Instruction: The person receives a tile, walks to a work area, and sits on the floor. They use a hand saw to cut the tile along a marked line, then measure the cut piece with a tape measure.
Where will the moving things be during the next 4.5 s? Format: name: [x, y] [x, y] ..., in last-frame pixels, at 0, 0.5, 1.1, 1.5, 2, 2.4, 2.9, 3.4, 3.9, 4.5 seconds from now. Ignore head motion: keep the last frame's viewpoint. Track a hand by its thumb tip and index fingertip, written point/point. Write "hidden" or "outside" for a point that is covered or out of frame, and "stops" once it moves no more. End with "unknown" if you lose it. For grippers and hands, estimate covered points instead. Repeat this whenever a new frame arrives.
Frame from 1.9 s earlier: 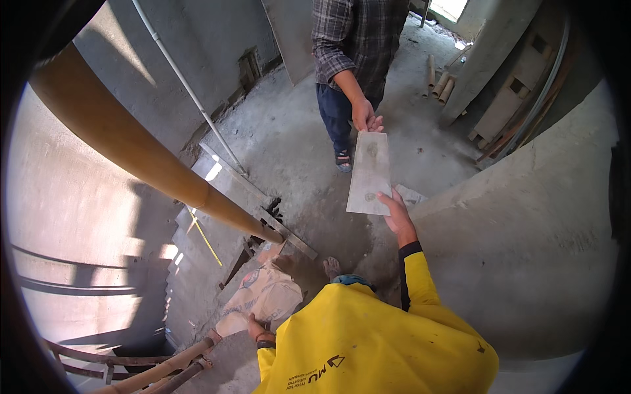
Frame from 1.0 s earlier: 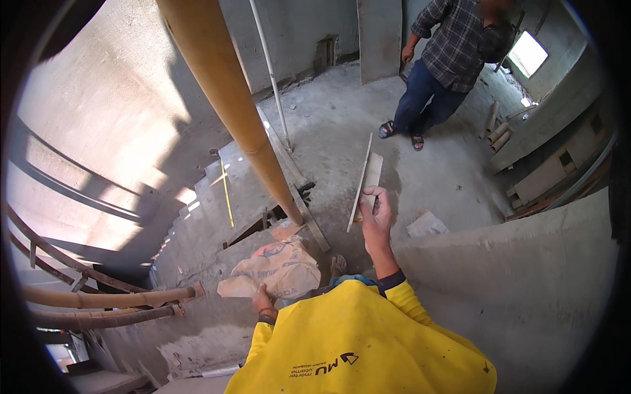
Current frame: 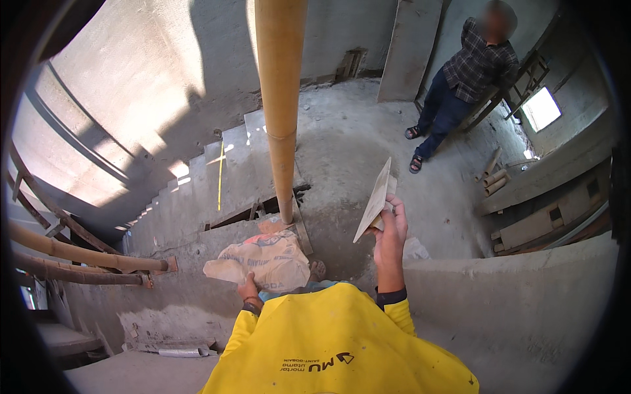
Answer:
flat rectangular plastering float with wooden handle: [377, 199] [394, 205] [445, 232] [448, 210] [464, 173] [476, 145] [489, 145] stops
brown paper cement bag: [261, 262] [266, 259] [272, 251] stops
left hand: [251, 272]/[245, 273] [254, 268]/[252, 271] [256, 255]/[256, 259] [255, 256]/[255, 259] [255, 257]/[256, 260] stops
right hand: [383, 205]/[384, 196] [410, 214]/[405, 203] [463, 241]/[454, 233] [444, 230]/[451, 217] [466, 188]/[469, 176] [479, 155]/[482, 145] [502, 149]/[500, 142] [510, 148]/[502, 141] [515, 149]/[505, 141] [510, 145]/[501, 141]

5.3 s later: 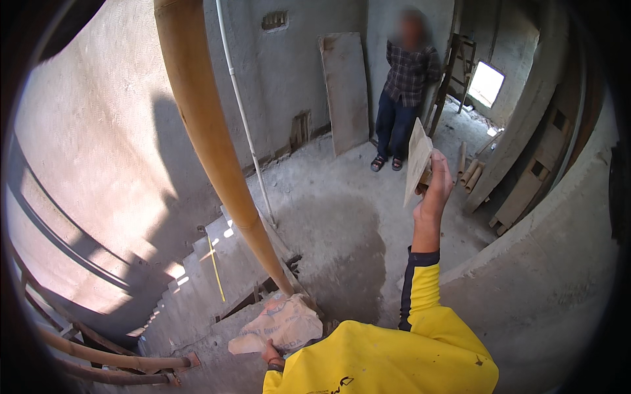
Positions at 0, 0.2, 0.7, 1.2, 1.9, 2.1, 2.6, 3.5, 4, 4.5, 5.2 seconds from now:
flat rectangular plastering float with wooden handle: [417, 161] [398, 184] [329, 284] [266, 327] [251, 340] [253, 345] [234, 360] outside outside hidden hidden
brown paper cement bag: [279, 326] [277, 328] [252, 325] [234, 317] [233, 322] [238, 329] [211, 356] outside outside hidden hidden
left hand: [269, 338]/[269, 341] [267, 341]/[251, 352] [254, 335]/[251, 326] [232, 332]/[236, 327] [237, 343]/[232, 337] [244, 346]/[241, 342] [226, 364]/[222, 361] outside outside unknown
right hand: [440, 155]/[429, 151] [420, 196]/[406, 184] [344, 284]/[328, 288] [276, 330]/[271, 319] [270, 351]/[255, 323] [264, 348]/[252, 328] [210, 342]/[214, 343] outside outside unknown

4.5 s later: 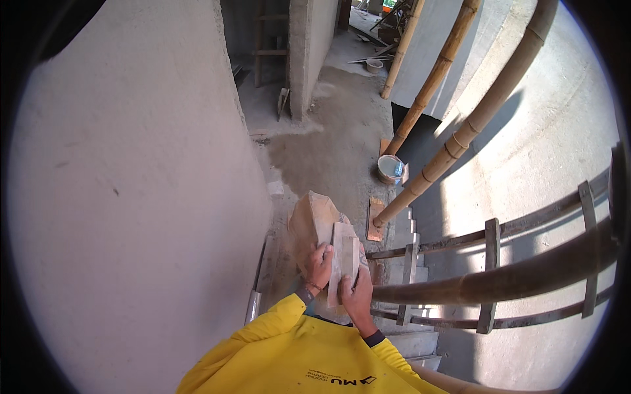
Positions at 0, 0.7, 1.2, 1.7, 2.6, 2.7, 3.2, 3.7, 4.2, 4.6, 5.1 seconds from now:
flat rectangular plastering float with wooden handle: [344, 262] [359, 106] [373, 67] [365, 42] [363, 21] [364, 19] [368, 16] [374, 12] [372, 6] [367, 5] [373, 3]
brown paper cement bag: [315, 236] [339, 93] [347, 60] [347, 30] [353, 11] [355, 9] [363, 4] [369, 1] outside outside outside
left hand: [331, 246]/[331, 251] [350, 100]/[349, 107] [348, 57]/[347, 62] [355, 32]/[354, 34] [358, 13]/[357, 15] [359, 10]/[359, 13] [365, 5]/[364, 7] [371, 2]/[371, 3] outside outside outside
right hand: [348, 277]/[355, 266] [363, 110]/[364, 110] [376, 70]/[372, 71] [368, 44]/[364, 44] [362, 21]/[360, 22] [363, 19]/[362, 20] [367, 16]/[366, 18] [373, 11]/[372, 13] [371, 6]/[370, 8] stops

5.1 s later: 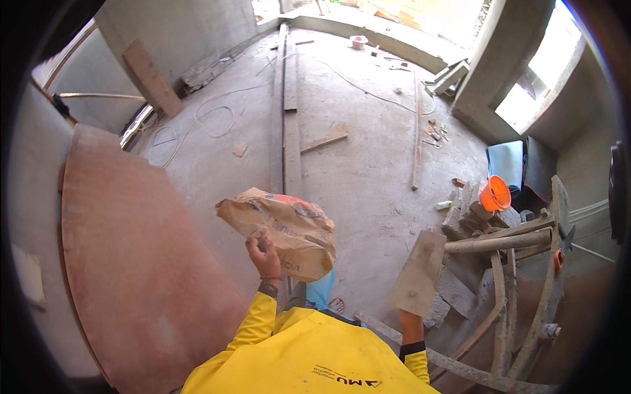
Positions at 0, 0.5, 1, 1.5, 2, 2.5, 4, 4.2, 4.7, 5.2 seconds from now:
flat rectangular plastering float with wooden handle: [419, 273] [410, 166] [397, 109] [399, 70] [405, 60] [405, 57] [395, 47] [393, 46] [387, 43] [383, 43]
brown paper cement bag: [281, 231] [289, 164] [293, 117] [303, 80] [314, 58] [315, 42] [342, 51] stops
long reddish wooden plank: [417, 130] [417, 130] [417, 130] [417, 130] [417, 130] [417, 130] [407, 106] [394, 102] [390, 90] [387, 80]
left hand: [267, 239]/[263, 230] [292, 133]/[288, 128] [304, 83]/[298, 79] [314, 48]/[307, 46] [325, 32]/[323, 29] [334, 28]/[336, 26] [395, 44]/[394, 47] [392, 41]/[393, 46] [386, 40]/[386, 44] [383, 40]/[383, 43]
right hand: [414, 288]/[413, 277] [397, 184]/[401, 177] [403, 117]/[402, 118] [404, 73]/[402, 76] [406, 60]/[406, 64] [407, 56]/[406, 59] [405, 104]/[411, 104] [395, 101]/[402, 101] [390, 90]/[396, 90] [393, 80]/[396, 80]

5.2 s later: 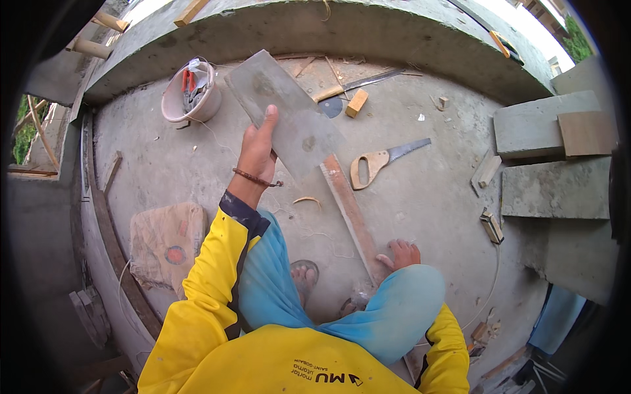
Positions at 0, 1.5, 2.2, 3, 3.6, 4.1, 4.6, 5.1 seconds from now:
flat rectangular plastering float with wooden handle: [283, 115] [356, 103] [346, 104] [395, 126] [366, 149] [357, 153] [337, 129] [350, 115]
long reddish wooden plank: [359, 236] [334, 185] stops
small hand saw with wooden handle: [385, 159] [478, 152] [387, 123] [449, 146] [436, 142] [430, 144] [423, 147] [415, 150]
crumpled clear plastic cup: [362, 297] [415, 196] [496, 100] stops
left hand: [273, 103]/[282, 105] [322, 82]/[352, 82] [343, 89]/[327, 98] [400, 157]/[401, 100] [347, 101]/[355, 110] [342, 103]/[345, 108] [320, 97]/[318, 97] [353, 158]/[353, 157]
right hand: [382, 257]/[390, 246] [501, 177]/[496, 168] [391, 140]/[395, 138] [437, 107]/[437, 126] [410, 108]/[409, 114] [379, 114]/[385, 128] [374, 128]/[374, 134] [388, 97]/[378, 132]

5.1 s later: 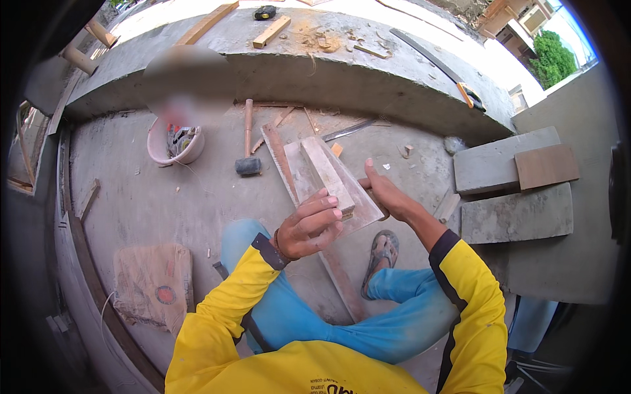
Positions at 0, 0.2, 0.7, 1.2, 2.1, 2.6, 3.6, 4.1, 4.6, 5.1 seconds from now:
flat rectangular plastering float with wooden handle: [330, 184] [332, 184] [332, 179] [327, 172] [337, 165] [334, 193] [316, 191] [313, 193] [313, 192] [297, 189]
small hand saw with wooden handle: [382, 209] [376, 205] [363, 163] [372, 195] [371, 205] [324, 162] [349, 194] [345, 201] [347, 202] [338, 180]
left hand: [335, 224]/[338, 227] [332, 225]/[330, 227] [334, 219]/[329, 214] [333, 212]/[337, 208] [308, 174]/[318, 168] [324, 175]/[333, 170] [280, 150]/[304, 156] [282, 154]/[309, 163] [286, 149]/[304, 156] [233, 163]/[288, 153]
right hand: [360, 166]/[350, 193] [354, 170]/[345, 189] [355, 168]/[357, 184] [358, 168]/[348, 179] [358, 175]/[348, 177] [345, 195]/[344, 196] [342, 219]/[351, 215] [336, 226]/[346, 219] [337, 224]/[344, 216] [334, 224]/[338, 215]

